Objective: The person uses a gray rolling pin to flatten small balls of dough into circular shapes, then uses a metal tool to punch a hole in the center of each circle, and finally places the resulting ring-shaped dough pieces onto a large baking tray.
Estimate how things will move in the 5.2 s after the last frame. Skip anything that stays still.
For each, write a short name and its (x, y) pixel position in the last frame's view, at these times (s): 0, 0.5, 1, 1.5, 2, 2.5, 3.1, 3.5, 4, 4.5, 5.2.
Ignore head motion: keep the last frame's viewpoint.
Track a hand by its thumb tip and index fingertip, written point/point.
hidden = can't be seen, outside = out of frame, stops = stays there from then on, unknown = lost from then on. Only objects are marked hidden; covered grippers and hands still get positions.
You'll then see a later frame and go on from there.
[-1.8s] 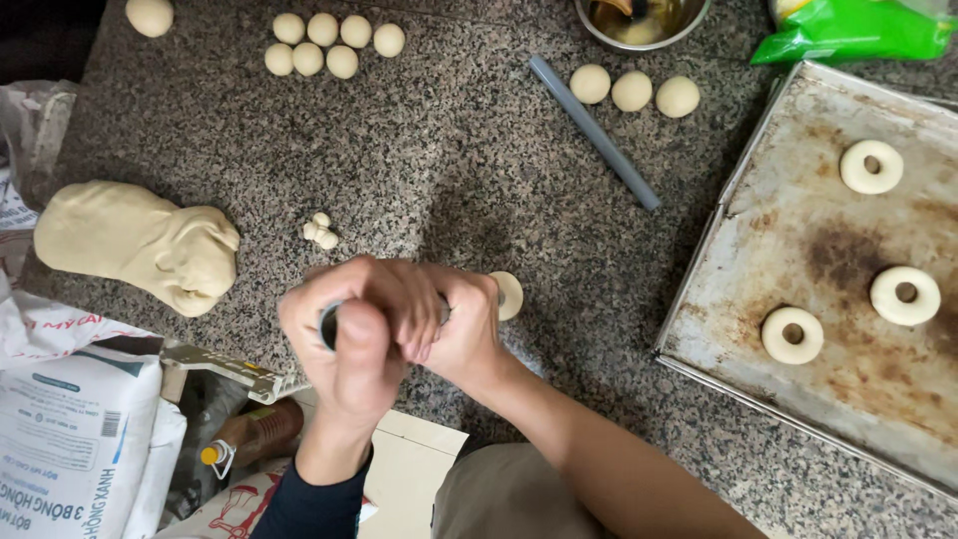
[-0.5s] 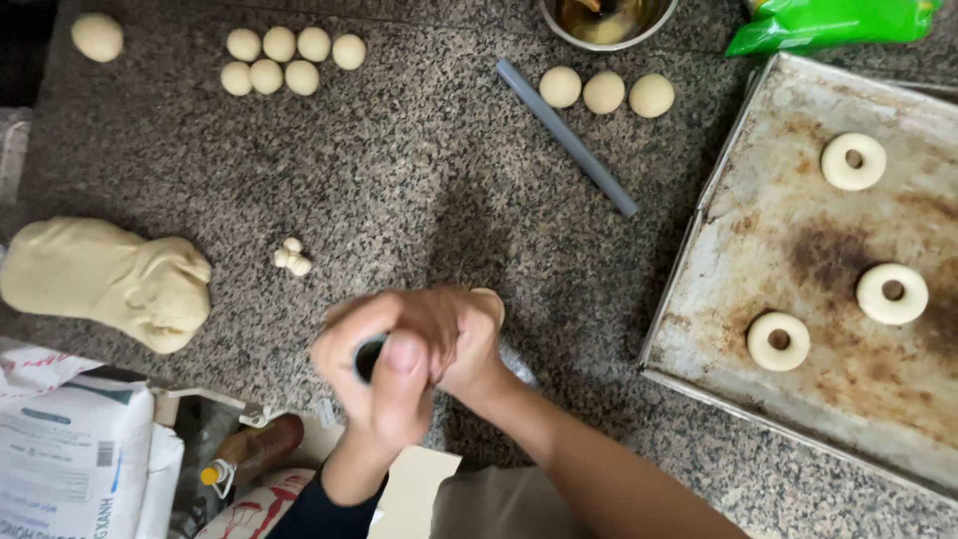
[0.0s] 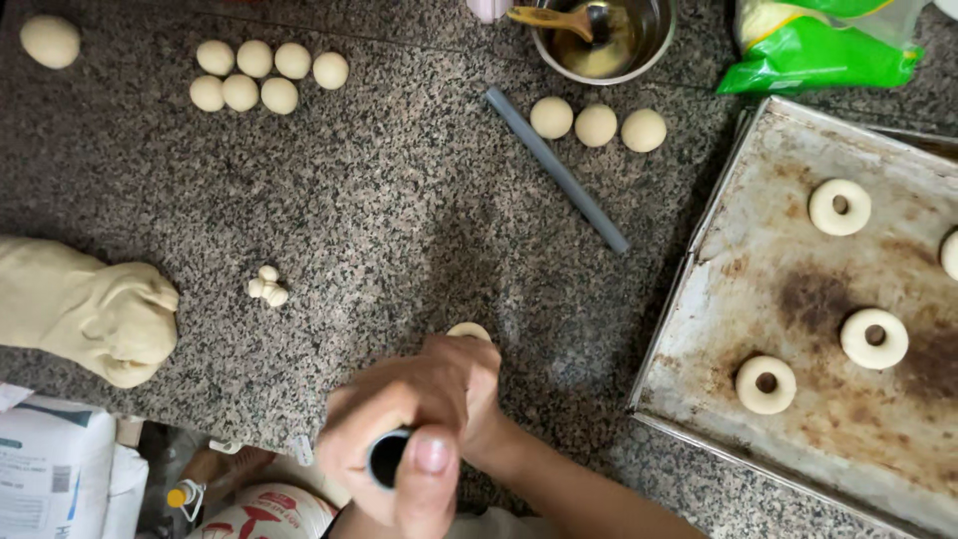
thick gray pipe rolling pin: (419, 415) (421, 376) (536, 177) (517, 301) (526, 272) stops
round dough piece: (469, 335) (469, 335) (469, 335) (469, 335) (469, 335) (473, 342) (496, 368) (768, 410) (861, 429) (921, 469) (921, 469)
tiny dough cutout: hidden hidden hidden (386, 339) (232, 307) (232, 307) hidden hidden hidden hidden hidden
left hand: (436, 440)/(444, 448) (450, 392)/(443, 400) (452, 354)/(454, 351) (385, 331)/(393, 326) (340, 301)/(342, 289) (460, 350)/(460, 336) (486, 367)/(488, 346) (763, 399)/(760, 372) (849, 413)/(839, 393) (868, 443)/(879, 414) (857, 491)/(865, 432)
right hand: (396, 392)/(431, 384) (417, 358)/(419, 344) (496, 206)/(514, 210) (508, 314)/(503, 277) (486, 329)/(487, 309) (485, 343)/(488, 323) (510, 370)/(505, 338) (798, 406)/(788, 374) (879, 430)/(875, 407) (940, 496)/(946, 462) outside

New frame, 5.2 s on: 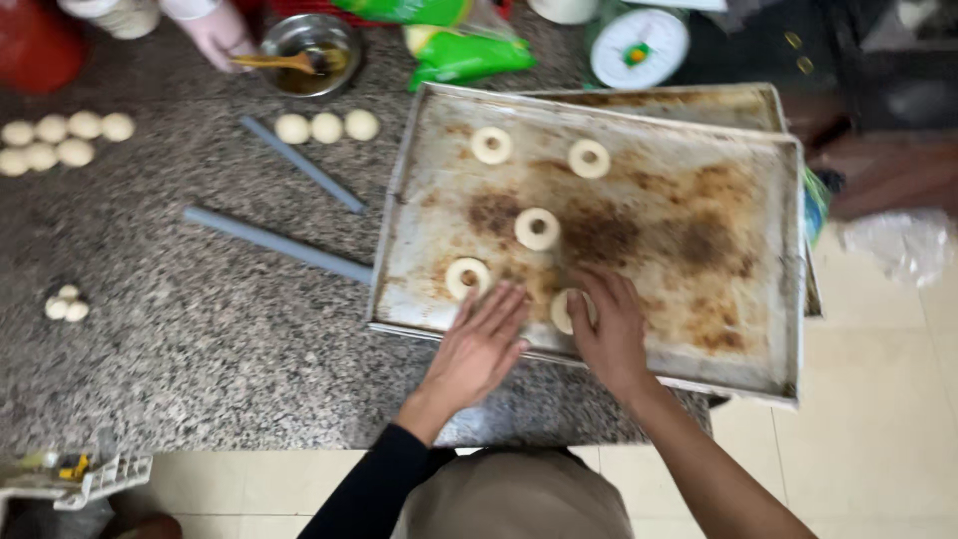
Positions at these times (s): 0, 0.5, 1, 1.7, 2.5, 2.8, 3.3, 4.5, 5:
thick gray pipe rolling pin: (281, 246) (281, 246) (281, 246) (275, 247) (261, 222) (269, 270) (308, 297) (270, 220) (243, 286)
round dough piece: (117, 127) (117, 127) (143, 138) (125, 161) (140, 298) (157, 343) (161, 359) (273, 344) (253, 338)
left hand: (523, 344)/(524, 303) (148, 270)/(139, 248) (165, 150)/(156, 125) (145, 164)/(136, 152) (117, 273)/(143, 276) (132, 302)/(154, 321) (128, 323)/(143, 339) (276, 269)/(257, 250) (228, 301)/(223, 278)
right hand: (572, 295)/(573, 272) (233, 214)/(241, 192) (198, 192)/(204, 170) (246, 251)/(269, 227) (234, 204)/(258, 203) (233, 258)/(259, 249) (293, 298)/(308, 269) (283, 258)/(313, 241) (277, 300)/(293, 283)

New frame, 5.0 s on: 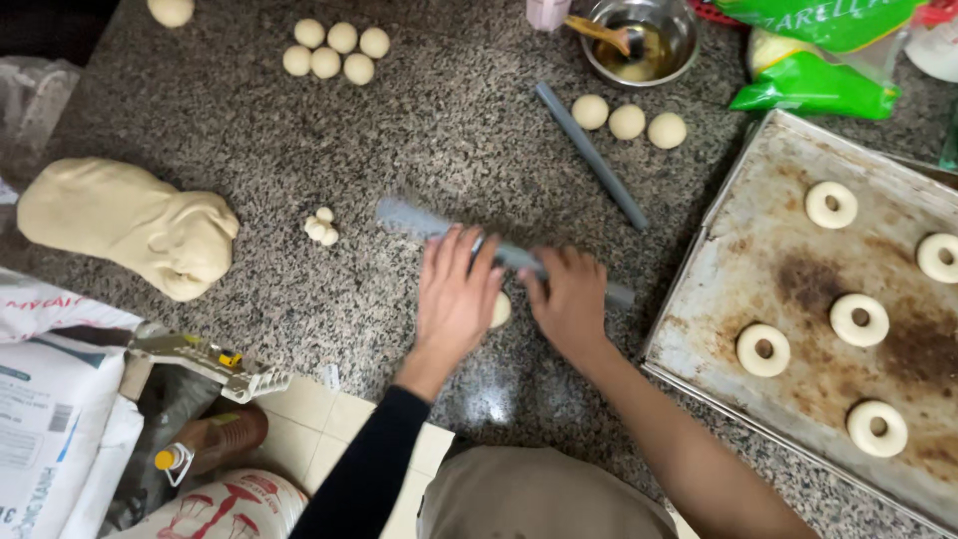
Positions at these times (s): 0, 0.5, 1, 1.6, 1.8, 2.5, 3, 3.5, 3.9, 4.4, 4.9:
thick gray pipe rolling pin: (506, 255) (489, 295) (496, 329) (521, 248) (508, 261) (486, 285) (520, 270) (527, 247) (496, 319) (496, 305) (499, 289)
left hand: (497, 270)/(486, 240) (472, 256)/(456, 220) (473, 350)/(479, 315) (494, 308)/(492, 303) (453, 296)/(444, 273) (465, 247)/(449, 214) (478, 304)/(472, 273) (488, 299)/(491, 292) (485, 327)/(469, 290) (482, 304)/(470, 266) (485, 265)/(470, 229)
right hand: (525, 276)/(538, 259) (507, 260)/(525, 226) (532, 345)/(528, 314) (539, 272)/(551, 250) (525, 278)/(537, 257) (505, 249)/(522, 213) (546, 296)/(553, 264) (543, 272)/(557, 246) (525, 326)/(528, 290) (520, 288)/(528, 255) (529, 257)/(539, 224)

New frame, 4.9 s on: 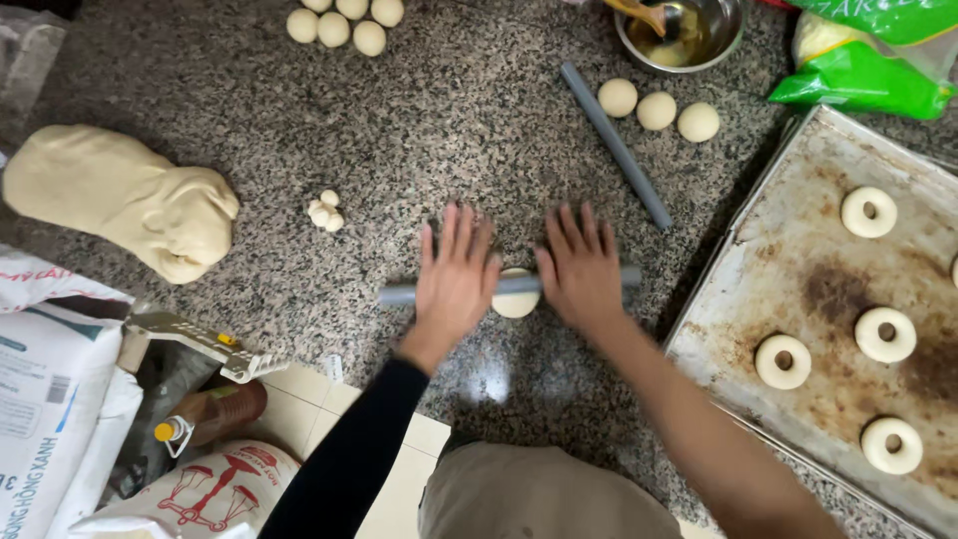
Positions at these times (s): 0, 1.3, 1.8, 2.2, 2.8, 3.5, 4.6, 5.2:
thick gray pipe rolling pin: (512, 284) (514, 324) (435, 291) (480, 293) (483, 293) (495, 283) (534, 261) (544, 244)
left hand: (497, 255)/(483, 215) (488, 328)/(479, 292) (292, 218)/(332, 252) (496, 264)/(474, 314) (514, 253)/(489, 303) (511, 255)/(499, 297) (622, 270)/(559, 236) (490, 290)/(493, 286)
right hand: (544, 248)/(556, 212) (543, 337)/(556, 301) (391, 300)/(419, 281) (429, 281)/(451, 289) (441, 275)/(460, 285) (445, 275)/(454, 279) (500, 276)/(498, 261) (549, 260)/(558, 226)

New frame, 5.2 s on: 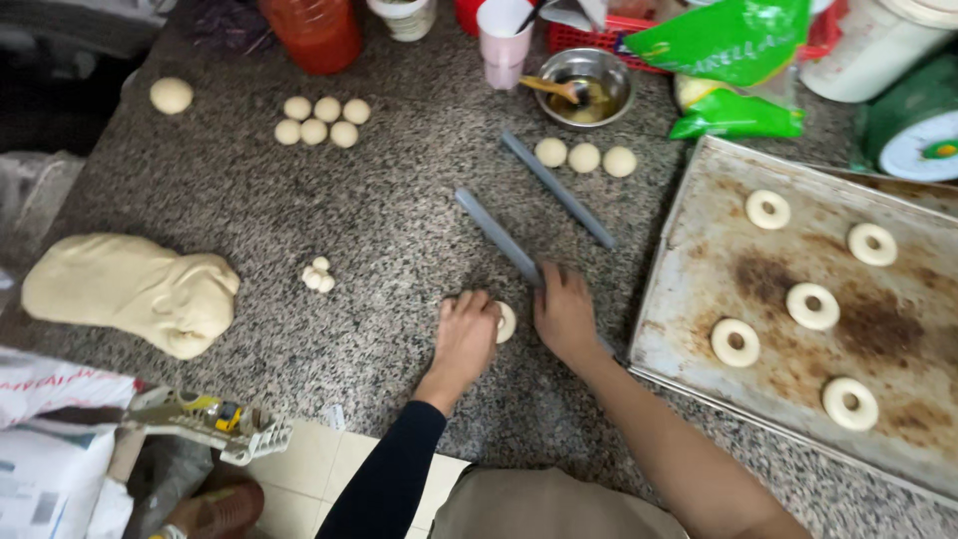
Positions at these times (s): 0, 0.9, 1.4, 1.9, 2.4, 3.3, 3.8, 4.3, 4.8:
thick gray pipe rolling pin: (534, 279) (563, 233) stops
round dough piece: (498, 320) (498, 320) (502, 318) (525, 340) (814, 353) (925, 350) stops
round dough piece: (344, 135) (344, 135) (344, 135) (344, 135) (344, 135) (344, 135) (344, 135) (344, 135) (368, 129)
left hand: (491, 320)/(494, 317) (467, 298)/(468, 286) (490, 324)/(493, 307) (521, 338)/(523, 327) (809, 344)/(804, 323) (889, 367)/(898, 341) (884, 379)/(885, 335) (444, 240)/(427, 211) (384, 138)/(369, 118)
right hand: (541, 291)/(545, 260) (509, 308)/(509, 290) (510, 333)/(506, 311) (540, 349)/(538, 317) (831, 349)/(821, 333) (950, 383)/(949, 356) (945, 358)/(946, 336) (559, 215)/(560, 183) (460, 193)/(464, 169)

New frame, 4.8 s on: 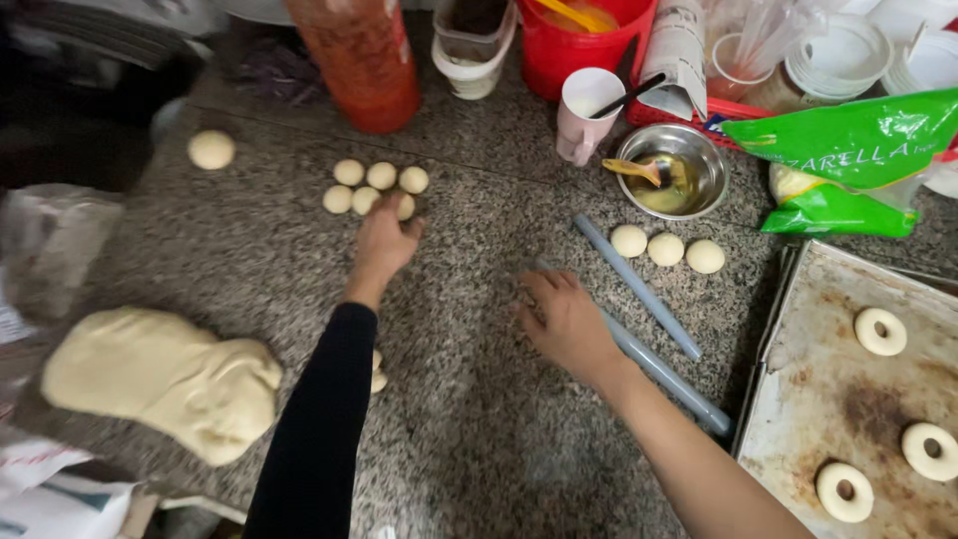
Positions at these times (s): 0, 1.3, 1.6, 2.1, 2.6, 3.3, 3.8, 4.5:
thick gray pipe rolling pin: (636, 352) (603, 389) (598, 399) (609, 401) (617, 345) (607, 360) (557, 458) (567, 441)
round dough piece: (400, 205) (479, 406) (495, 452) (522, 415) hidden hidden (554, 440) (554, 440)
left hand: (419, 217)/(400, 192) (463, 350)/(477, 382) (468, 410)/(503, 431) (530, 420)/(533, 394) (593, 381)/(566, 339) (592, 394)/(567, 353) (532, 450)/(515, 414) (533, 478)/(530, 439)
right hand: (519, 308)/(523, 277) (588, 395)/(601, 358) (589, 410)/(600, 372) (604, 421)/(622, 390) (614, 386)/(625, 362) (608, 380)/(622, 361) (581, 450)/(587, 412) (597, 460)/(598, 430)

